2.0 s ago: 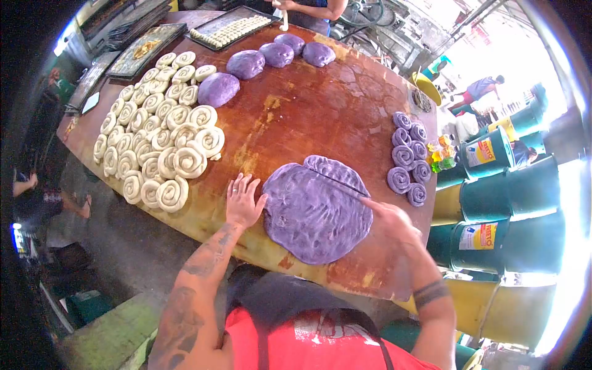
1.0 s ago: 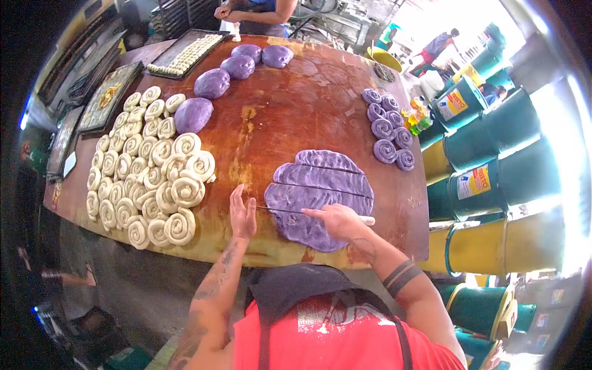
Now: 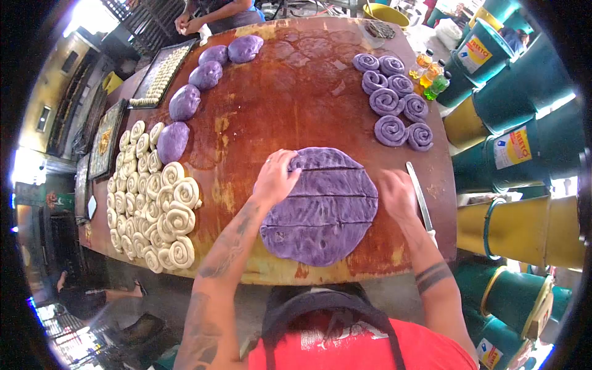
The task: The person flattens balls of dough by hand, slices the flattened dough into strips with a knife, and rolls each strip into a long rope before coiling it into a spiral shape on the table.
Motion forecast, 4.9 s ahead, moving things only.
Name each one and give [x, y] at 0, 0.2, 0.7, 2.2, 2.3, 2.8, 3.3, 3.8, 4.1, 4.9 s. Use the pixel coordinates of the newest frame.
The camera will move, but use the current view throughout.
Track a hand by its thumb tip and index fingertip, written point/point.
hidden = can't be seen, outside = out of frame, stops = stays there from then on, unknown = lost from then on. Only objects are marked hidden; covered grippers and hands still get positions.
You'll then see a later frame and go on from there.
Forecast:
short purple dough strip: [322, 158] [316, 157] [316, 175] [293, 142] stops
purple dough strip: [326, 182] [326, 182] [326, 182] [318, 191] [316, 197] [313, 173] [301, 162] stops
purple dough strip: [320, 211] [320, 211] [320, 211] [320, 211] [320, 211] [320, 211] [316, 211] [317, 212] [317, 220] [302, 187]
left hand: [299, 171]/[295, 153] [308, 161]/[304, 140] [301, 194]/[303, 167] [307, 194]/[313, 172] [301, 217]/[308, 191] [266, 164]/[267, 168] [291, 225]/[292, 204] [315, 218]/[318, 197] [301, 223]/[304, 201] [262, 206]/[248, 188]
right hand: [383, 184]/[384, 171] [328, 157]/[326, 145] [331, 185]/[326, 165] [328, 193]/[326, 172] [335, 220]/[327, 195] [358, 169]/[356, 174] [345, 219]/[345, 199] [325, 216]/[326, 192] [339, 221]/[341, 199] [363, 207]/[366, 196]

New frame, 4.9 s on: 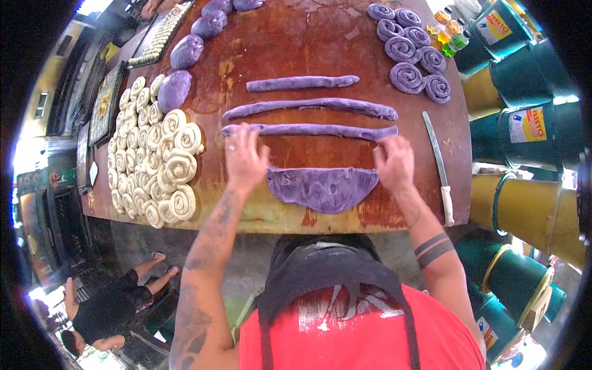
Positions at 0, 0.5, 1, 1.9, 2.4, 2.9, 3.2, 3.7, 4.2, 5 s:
purple dough strip: [323, 188] [325, 194] [322, 213] [326, 185] [327, 209] [332, 195] [320, 206] [324, 213] [334, 174] [323, 178]
left hand: [268, 148]/[254, 129] [317, 205]/[326, 177] [293, 218]/[295, 204] [323, 180]/[321, 151] [290, 216]/[292, 191] [283, 203]/[277, 177] [279, 215]/[277, 186] [272, 227]/[268, 200] [263, 173]/[249, 152] [243, 198]/[226, 184]
right hand: [377, 151]/[381, 141] [332, 199]/[329, 181] [345, 226]/[343, 205] [341, 180]/[360, 158] [364, 218]/[378, 196] [390, 211]/[406, 194] [305, 219]/[313, 193] [342, 237]/[355, 215] [401, 188]/[416, 169] [403, 208]/[414, 192]

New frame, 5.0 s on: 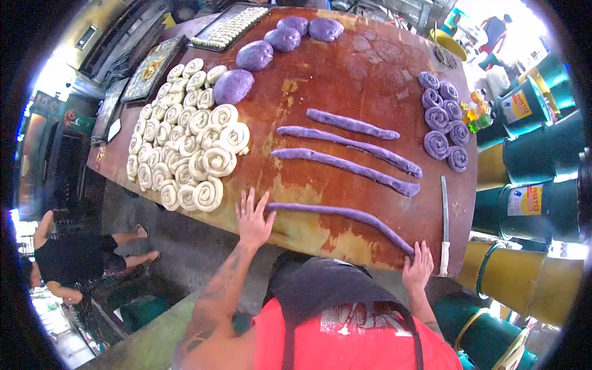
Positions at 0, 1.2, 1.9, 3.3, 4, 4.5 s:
purple dough strip: [347, 166] [347, 166] [347, 166] [361, 218] [354, 224] [348, 212]
purple dough strip: [347, 213] [308, 190] [409, 131] stops
left hand: [270, 210]/[259, 192] [286, 193]/[278, 184] [352, 127]/[355, 121] [343, 208]/[342, 181] [309, 240]/[314, 215] [302, 219]/[308, 195]
right hand: [408, 254]/[419, 242] [324, 186]/[328, 183] [426, 130]/[430, 116] [393, 224]/[405, 205] [342, 257]/[349, 232] [359, 226]/[374, 207]

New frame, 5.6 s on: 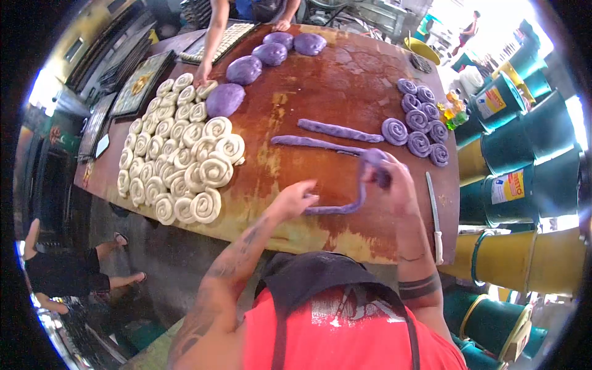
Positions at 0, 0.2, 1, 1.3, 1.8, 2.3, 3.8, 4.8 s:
purple dough strip: [331, 146] [331, 146] [331, 146] [331, 146] [347, 156] [352, 180] [350, 214] [352, 177]
purple dough strip: [357, 192] [309, 188] [306, 194] [349, 185] [393, 107] stops
left hand: [313, 194]/[312, 182] [295, 174]/[297, 157] [305, 184]/[296, 180] [341, 163]/[339, 166] [301, 146]/[297, 132] [309, 150]/[304, 151] [327, 191]/[329, 171] [340, 183]/[342, 167]
right hand: [380, 165]/[368, 169] [332, 191]/[320, 198] [310, 202]/[313, 193] [364, 182]/[365, 171] [395, 140]/[403, 133] [405, 185]/[402, 188] [354, 210]/[363, 187] [370, 175]/[360, 178]

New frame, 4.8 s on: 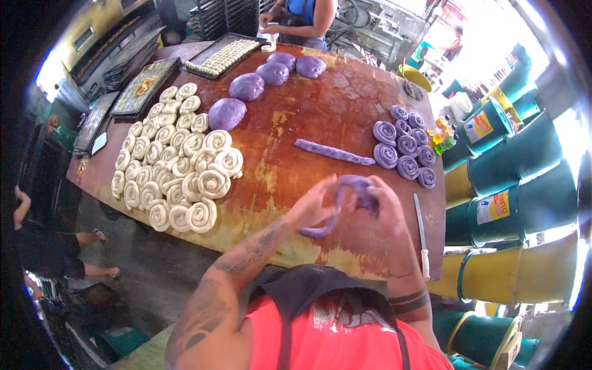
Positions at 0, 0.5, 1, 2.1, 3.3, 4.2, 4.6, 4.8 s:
short purple dough strip: [335, 153] [335, 153] [335, 153] [335, 153] [343, 223] [344, 239] [350, 200] [347, 230]
purple dough strip: [345, 196] [306, 212] [322, 225] [342, 206] [381, 113] stops
left hand: [335, 201]/[337, 186] [286, 194]/[280, 180] [276, 224]/[274, 218] [338, 192]/[334, 188] [330, 204]/[331, 192] [318, 256]/[323, 237] [320, 184]/[314, 163] [309, 241]/[305, 218]
right hand: [364, 192]/[355, 195] [301, 210]/[304, 206] [359, 219]/[351, 219] [359, 206]/[361, 190] [369, 213]/[369, 210] [355, 262]/[360, 241] [381, 195]/[390, 183] [379, 248]/[392, 231]

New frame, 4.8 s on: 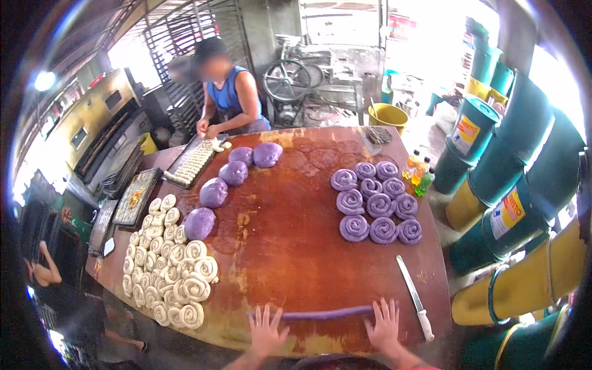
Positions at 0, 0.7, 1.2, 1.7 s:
short purple dough strip: [324, 314] [313, 305] [263, 301] [259, 302]
left hand: [288, 330]/[280, 310] [260, 320]/[251, 305] [264, 281]/[263, 271] [226, 298]/[223, 292]
right hand: [366, 323]/[376, 303] [376, 307]/[383, 299] [266, 304]/[261, 315] [264, 324]/[269, 322]

